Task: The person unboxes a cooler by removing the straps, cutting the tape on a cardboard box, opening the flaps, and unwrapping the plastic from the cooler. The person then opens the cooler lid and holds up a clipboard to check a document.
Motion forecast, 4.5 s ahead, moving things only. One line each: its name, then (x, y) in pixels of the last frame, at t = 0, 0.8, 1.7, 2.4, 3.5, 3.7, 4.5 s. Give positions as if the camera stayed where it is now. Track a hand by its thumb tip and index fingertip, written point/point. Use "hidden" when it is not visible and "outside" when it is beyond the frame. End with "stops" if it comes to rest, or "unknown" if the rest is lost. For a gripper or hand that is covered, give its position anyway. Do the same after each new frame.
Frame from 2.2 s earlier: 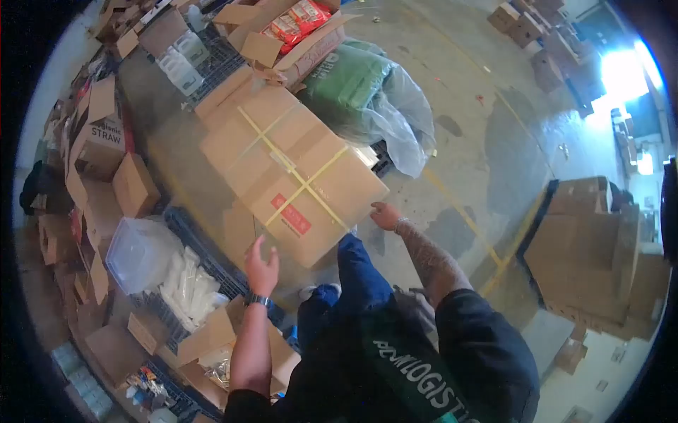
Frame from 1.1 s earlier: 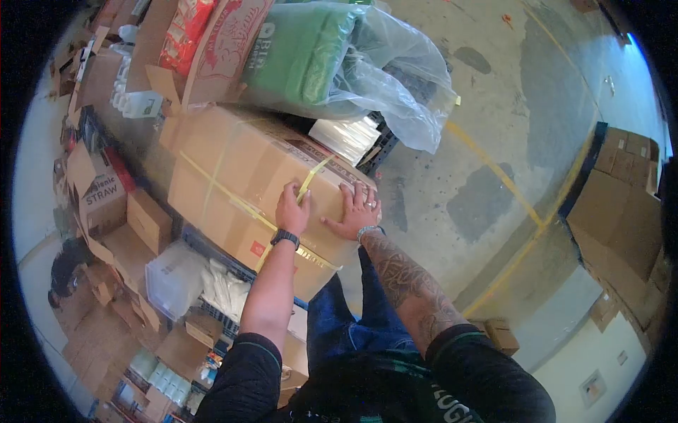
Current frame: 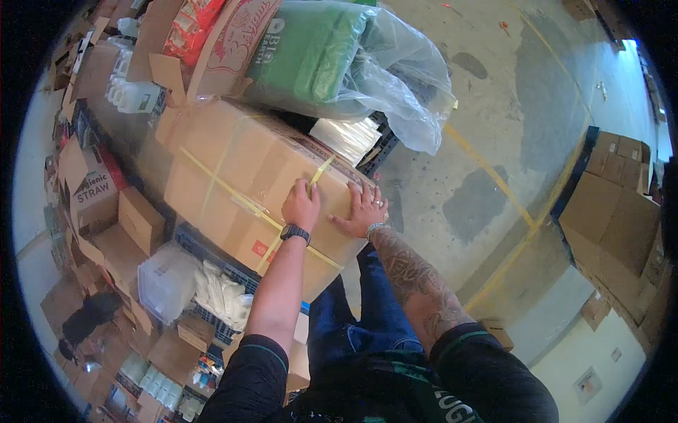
large cardboard cooler box: (260, 190) (259, 191) (243, 207) (238, 206) (241, 182) (241, 175) (243, 168)
short yellow packing strap: (315, 181) (310, 185) (202, 274) (190, 350) hidden hidden hidden
short yellow packing strap: (213, 178) (213, 178) (213, 178) (213, 178) (213, 178) (235, 148) (236, 143)
left hand: (315, 186)/(307, 185) (304, 186)/(302, 190) (147, 278)/(147, 283) (109, 321)/(106, 324) (217, 154)/(213, 147) (231, 142)/(226, 137) (234, 136)/(229, 137)
right hand: (330, 220)/(352, 183) (331, 219)/(353, 183) (332, 216)/(353, 182) (328, 206)/(358, 178) (281, 149)/(306, 134) stops

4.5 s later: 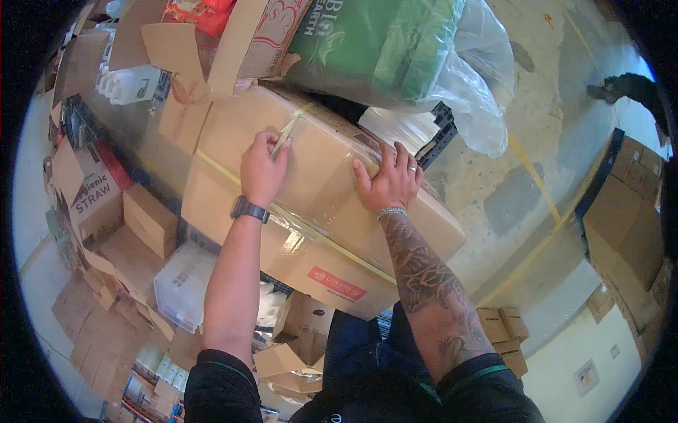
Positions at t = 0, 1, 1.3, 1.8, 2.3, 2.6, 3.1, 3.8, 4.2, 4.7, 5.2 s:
large cardboard cooler box: (318, 201) (316, 205) (316, 204) (320, 204) (320, 206) (319, 206) (311, 209) (313, 212) (320, 211) (316, 212) (316, 217)
short yellow packing strap: (280, 145) (282, 146) (279, 145) (279, 144) (285, 131) (285, 129) (276, 153) (284, 139) (279, 141) (266, 167) (268, 164)
left hand: (287, 141)/(277, 143) (279, 150)/(280, 145) (282, 144)/(278, 141) (283, 145)/(277, 135) (284, 144)/(281, 139) (282, 145)/(283, 139) (261, 164)/(259, 161) (274, 150)/(276, 162) (261, 150)/(272, 172) (268, 176)/(264, 178) (266, 167)/(263, 159)

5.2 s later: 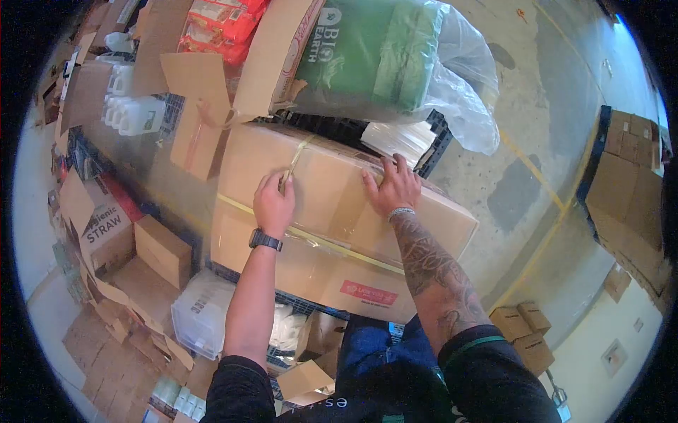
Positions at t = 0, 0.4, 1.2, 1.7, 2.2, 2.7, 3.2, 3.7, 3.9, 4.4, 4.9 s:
large cardboard cooler box: (337, 222) (339, 226) (335, 229) (308, 243) (299, 244) (296, 246) (305, 245) (319, 236) (306, 247) (294, 265) (327, 240)
short yellow packing strap: (286, 180) (287, 176) (288, 184) (297, 185) (297, 186) (299, 186) (306, 158) (300, 168) (265, 228) (206, 363) (175, 337)
left hand: (288, 179)/(284, 172) (291, 182)/(288, 176) (291, 180)/(292, 176) (290, 180)/(292, 180) (289, 180)/(292, 177) (289, 182)/(290, 179) (298, 190)/(285, 192) (298, 190)/(289, 201) (161, 248)/(167, 264) (185, 401)/(192, 401) (198, 395)/(204, 393)
right hand: (366, 174)/(386, 159) (366, 174)/(387, 158) (366, 172)/(387, 155) (304, 188)/(295, 175) (300, 179)/(298, 177) (303, 159)/(303, 154) (303, 158)/(307, 152) (302, 157)/(308, 151) (308, 190)/(313, 183) (320, 169)/(332, 143) (447, 273)/(452, 268)

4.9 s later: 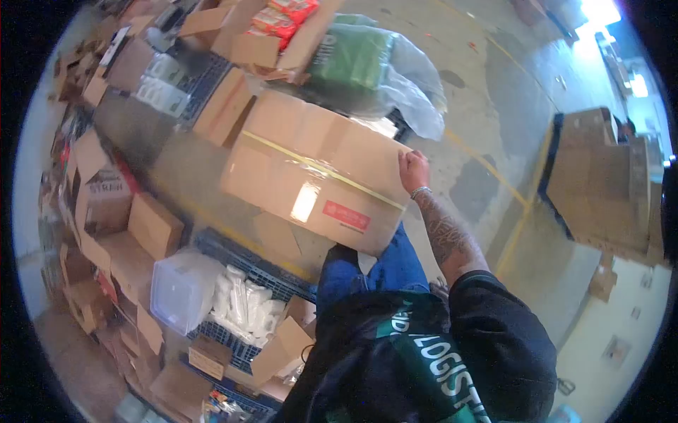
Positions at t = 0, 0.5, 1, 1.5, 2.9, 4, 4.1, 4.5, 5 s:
large cardboard cooler box: (316, 174) (317, 172) (317, 172) (317, 172) (319, 175) (326, 177) (324, 176) (295, 176) (301, 184)
short yellow packing strap: (152, 290) (132, 253) (241, 239) (241, 239) hidden hidden hidden hidden hidden
left hand: (164, 320)/(171, 325) (148, 291)/(154, 296) (223, 276)/(223, 284) (327, 274)/(314, 276) (268, 191)/(260, 196) (325, 206)/(317, 207) (295, 184)/(288, 185) (215, 124)/(204, 133) (210, 132)/(213, 140)
right hand: (401, 156)/(404, 155) (473, 244)/(477, 244) (456, 260)/(452, 266) (448, 276)/(446, 282) (378, 227)/(388, 235) (383, 228)/(392, 234) (380, 227)/(392, 233) (367, 225)/(388, 230) (368, 226)/(387, 229)

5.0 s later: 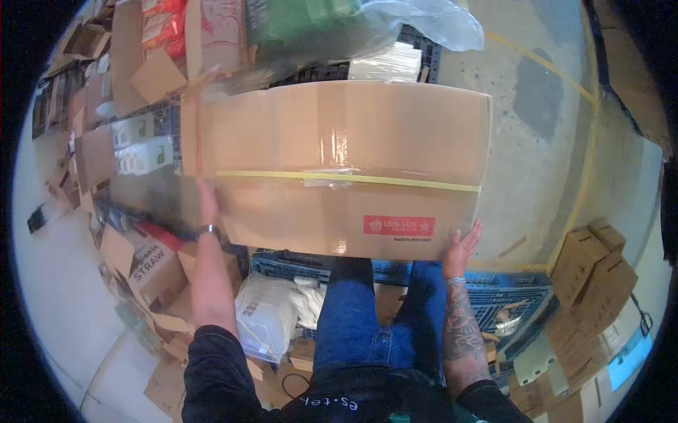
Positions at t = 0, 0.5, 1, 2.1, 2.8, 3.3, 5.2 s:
large cardboard cooler box: (344, 172) (376, 184) (436, 190) (374, 179) (357, 170) (357, 166) (418, 161)
long yellow packing strap: (344, 178) (344, 178) (344, 178) (423, 160) (385, 158) (382, 172) (310, 271)
left hand: (199, 182)/(213, 181) (218, 241)/(232, 226) (436, 282)/(435, 233) (399, 190)/(393, 183) (332, 151)/(340, 146) (341, 185)/(339, 174) (95, 312)/(95, 319)
right hand: (455, 230)/(479, 221) (490, 229)/(503, 218) (446, 289)/(467, 256) (413, 255)/(453, 251) (414, 254)/(452, 247) (416, 253)/(453, 249) (422, 189)/(468, 186)

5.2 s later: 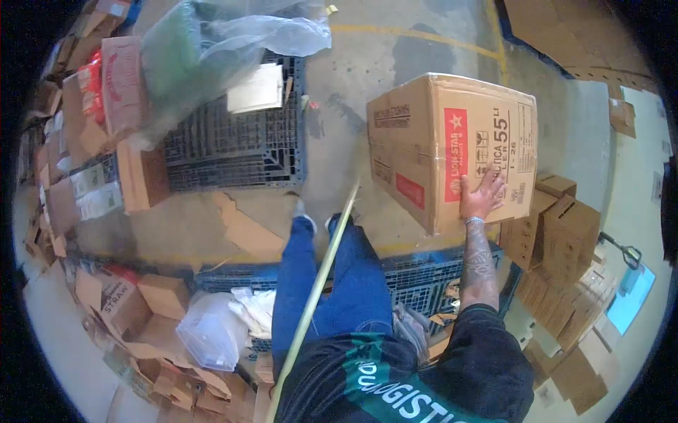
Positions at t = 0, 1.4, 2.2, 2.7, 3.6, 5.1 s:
large cardboard cooler box: (450, 151) (477, 160) (503, 147) (492, 141) (532, 145) (624, 217)
right hand: (459, 176)/(495, 166) (542, 317)/(549, 320) (567, 164)/(560, 159) (581, 179)/(573, 173) (547, 173)/(527, 175) (596, 232)/(583, 229)

